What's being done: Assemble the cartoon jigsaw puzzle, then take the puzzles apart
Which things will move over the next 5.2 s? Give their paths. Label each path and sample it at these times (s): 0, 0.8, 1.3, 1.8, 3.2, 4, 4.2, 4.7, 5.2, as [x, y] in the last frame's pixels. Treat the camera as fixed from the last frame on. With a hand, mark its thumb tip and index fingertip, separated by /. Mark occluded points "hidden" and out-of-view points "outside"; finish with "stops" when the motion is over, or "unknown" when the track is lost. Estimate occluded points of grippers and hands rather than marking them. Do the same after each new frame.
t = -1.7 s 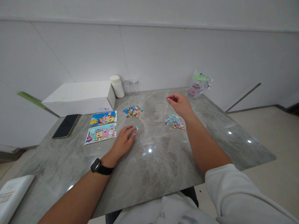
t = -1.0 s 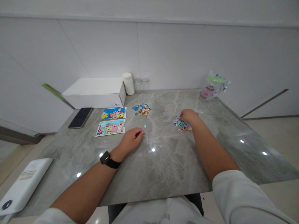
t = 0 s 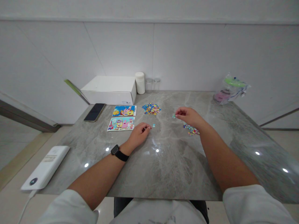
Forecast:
small turquoise puzzle piece: [174, 116] [155, 128] [155, 126] stops
right hand: [175, 116]/[175, 116] [156, 128]/[155, 127] [155, 128]/[156, 131] [155, 129]/[156, 132] [157, 130]/[152, 128] [157, 130]/[151, 129] [157, 130]/[151, 129] [157, 130]/[152, 128] [185, 104]/[181, 102]

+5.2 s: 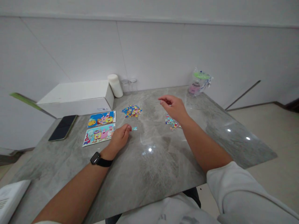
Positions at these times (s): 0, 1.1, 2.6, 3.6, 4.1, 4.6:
small turquoise puzzle piece: hidden hidden [176, 115] [151, 121] [149, 126] [148, 126]
left hand: [130, 127]/[131, 132] [130, 129]/[134, 126] [131, 128]/[135, 127] stops
right hand: [161, 101]/[157, 100] [176, 114]/[173, 113] [178, 114]/[177, 114] [152, 121]/[153, 121] [150, 126]/[150, 125] [149, 127]/[148, 125]

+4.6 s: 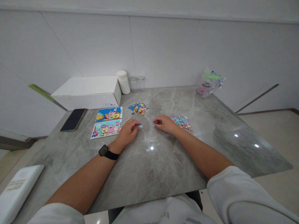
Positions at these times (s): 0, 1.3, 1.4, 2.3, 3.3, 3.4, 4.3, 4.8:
small turquoise puzzle piece: hidden hidden hidden [181, 119] [171, 116] [162, 116] [142, 126] [140, 127]
right hand: [155, 125]/[154, 123] [187, 123]/[184, 119] [186, 122]/[183, 119] [181, 121]/[178, 118] [170, 118]/[169, 115] [161, 117]/[161, 115] [143, 128]/[141, 126] [143, 130]/[140, 129]

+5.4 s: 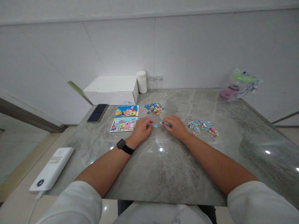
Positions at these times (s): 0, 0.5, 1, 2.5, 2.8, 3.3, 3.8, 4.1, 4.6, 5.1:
left hand: [151, 126]/[154, 124] [154, 128]/[157, 128] [154, 128]/[157, 129] [156, 126]/[158, 127] [156, 126]/[152, 132] [156, 127]/[157, 126] stops
right hand: [163, 125]/[161, 124] [159, 127]/[158, 126] [159, 127]/[158, 127] [195, 98]/[191, 98] [202, 106]/[200, 107] [200, 130]/[197, 127] [200, 131]/[197, 130] [218, 128]/[215, 125] [207, 129]/[203, 127] [202, 126]/[200, 122]

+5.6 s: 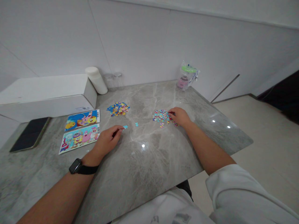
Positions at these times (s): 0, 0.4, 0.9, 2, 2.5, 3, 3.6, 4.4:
right hand: [169, 114]/[168, 114] [172, 116]/[170, 115] [177, 114]/[174, 114] [169, 114]/[167, 112] [171, 115]/[172, 113] [176, 113]/[173, 112] [176, 116]/[174, 113] [177, 111]/[177, 111]

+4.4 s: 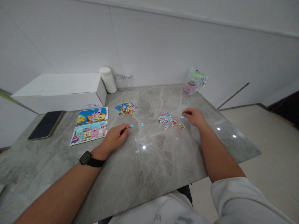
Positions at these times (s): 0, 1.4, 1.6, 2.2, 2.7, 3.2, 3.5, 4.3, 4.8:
small turquoise puzzle piece: [183, 116] [139, 120] [138, 120] [138, 121] [140, 124] stops
left hand: [128, 130]/[131, 128] [137, 121]/[137, 124] [136, 121]/[136, 124] [137, 123]/[137, 119] [138, 126]/[138, 123] [140, 127]/[139, 122] [139, 128]/[141, 126] [123, 120]/[127, 114] [115, 112]/[117, 113]
right hand: [183, 114]/[182, 114] [139, 119]/[140, 122] [140, 119]/[141, 122] [140, 120]/[141, 123] [145, 123]/[144, 122] [144, 123]/[144, 123] [144, 125]/[142, 124] [144, 125]/[141, 122] [141, 126]/[139, 125]

